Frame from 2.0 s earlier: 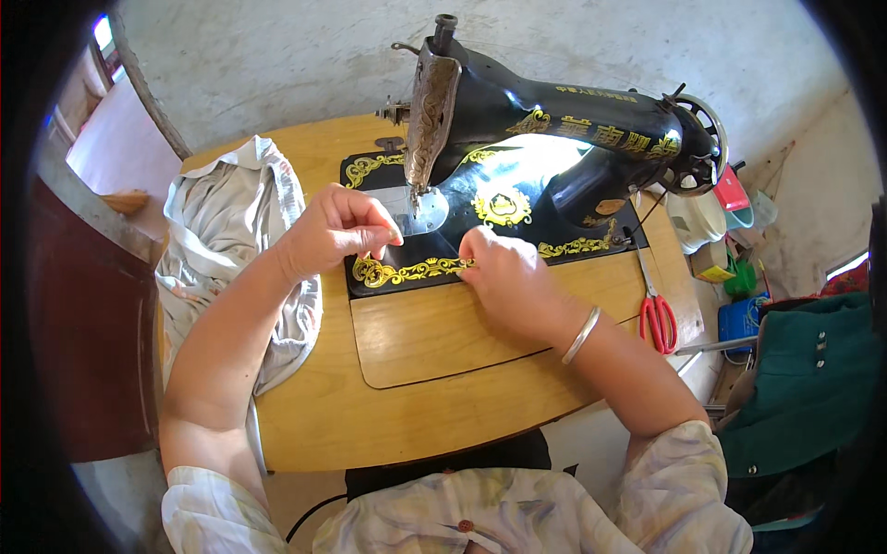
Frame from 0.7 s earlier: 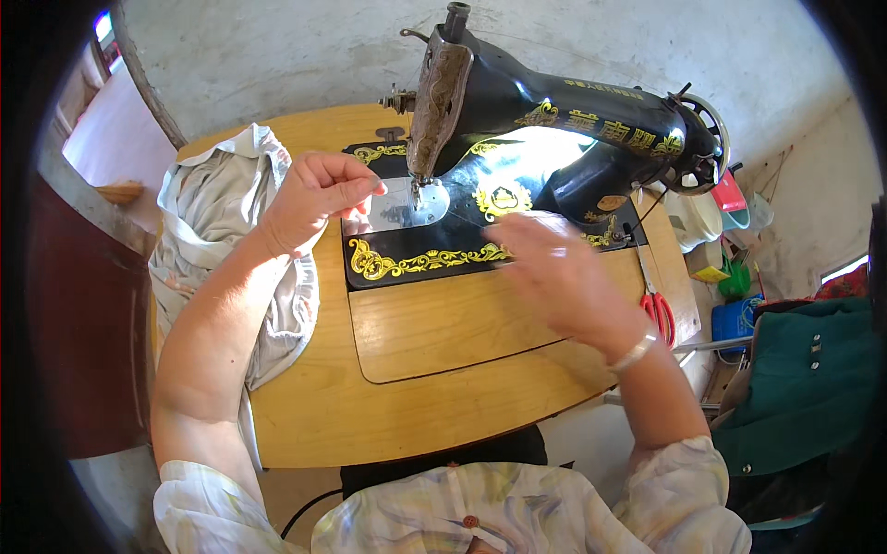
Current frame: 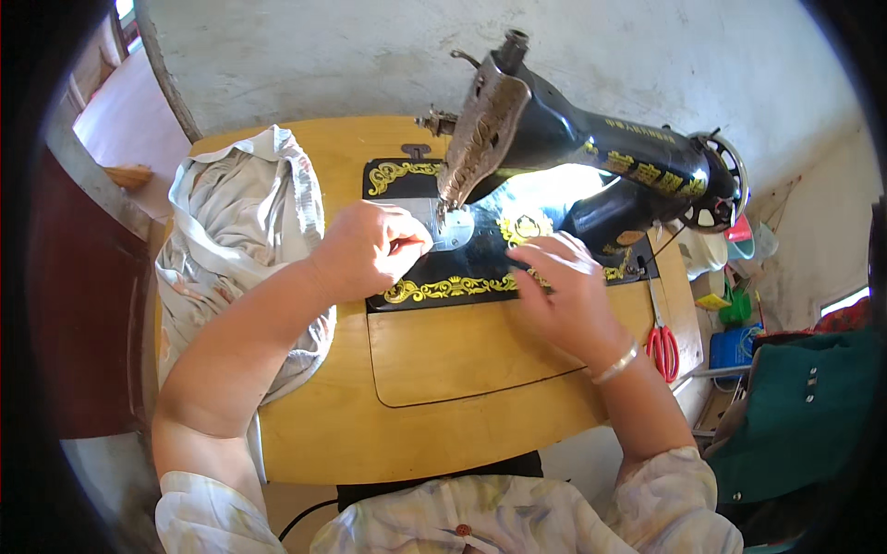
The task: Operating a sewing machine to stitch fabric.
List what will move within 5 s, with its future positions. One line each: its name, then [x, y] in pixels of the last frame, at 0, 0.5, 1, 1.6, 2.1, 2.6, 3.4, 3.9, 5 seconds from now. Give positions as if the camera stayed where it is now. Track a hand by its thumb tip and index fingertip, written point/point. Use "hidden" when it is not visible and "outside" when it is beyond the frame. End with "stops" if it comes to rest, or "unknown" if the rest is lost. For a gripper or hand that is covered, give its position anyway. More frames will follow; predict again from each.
thin sewing thread: [432, 244] [432, 229] [435, 229] [439, 211] [430, 217] [431, 211] [438, 210] [435, 214] [438, 207]
left hand: [415, 246]/[419, 248] [414, 240]/[412, 243] [410, 241]/[412, 244] [418, 238]/[413, 239] [412, 231]/[400, 239] [415, 225]/[411, 227] [427, 228]/[428, 225] [419, 229]/[423, 226] [424, 222]/[427, 216]
right hand: [529, 274]/[525, 254] [747, 202]/[734, 217] [746, 190]/[732, 208] [750, 139]/[749, 160] [608, 248]/[602, 234] unknown

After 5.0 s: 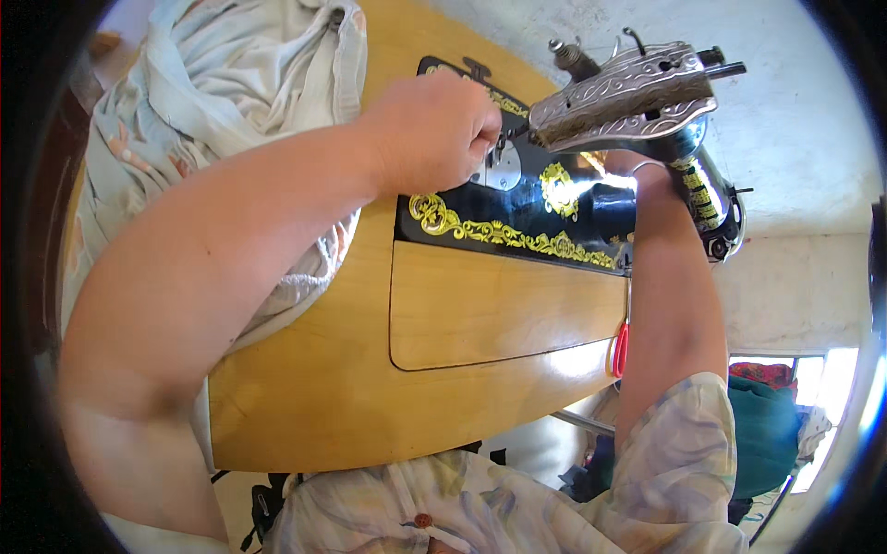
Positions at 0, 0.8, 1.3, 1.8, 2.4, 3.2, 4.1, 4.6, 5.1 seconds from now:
teal headlamp with strap: hidden hidden hidden hidden [569, 266] [569, 266] [569, 266] [571, 279] [577, 317]
sewing machine handwheel: [726, 222] [726, 222] [726, 222] [726, 222] [726, 222] [708, 220] [707, 219] [727, 225] [727, 225]
thin sewing thread: [499, 136] [496, 138] [495, 142] [483, 144] [465, 145] [455, 145] [461, 145] [477, 151] [492, 147]
left hand: [477, 145]/[481, 140] [471, 147]/[472, 152] [464, 155]/[457, 156] [468, 147]/[461, 146] [451, 140]/[451, 144] [447, 138]/[446, 144] [452, 138]/[451, 143] [463, 152]/[465, 151] [468, 144]/[470, 148]

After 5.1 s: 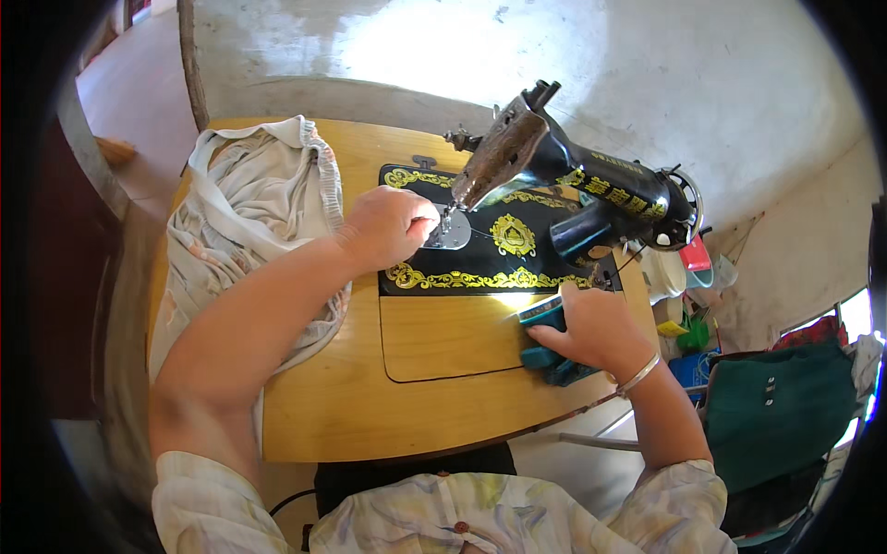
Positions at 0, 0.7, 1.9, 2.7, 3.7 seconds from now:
teal headlamp with strap: [550, 332] [490, 327] [462, 332] stops
thin sewing thread: [441, 219] [449, 215] [459, 236] [461, 235] hidden
left hand: [423, 222]/[426, 224] [435, 230]/[439, 228] [435, 248]/[434, 244] [435, 243]/[430, 249] [427, 241]/[428, 247]
right hand: [541, 331]/[573, 308] [484, 332]/[528, 304] [474, 256]/[478, 236] stops

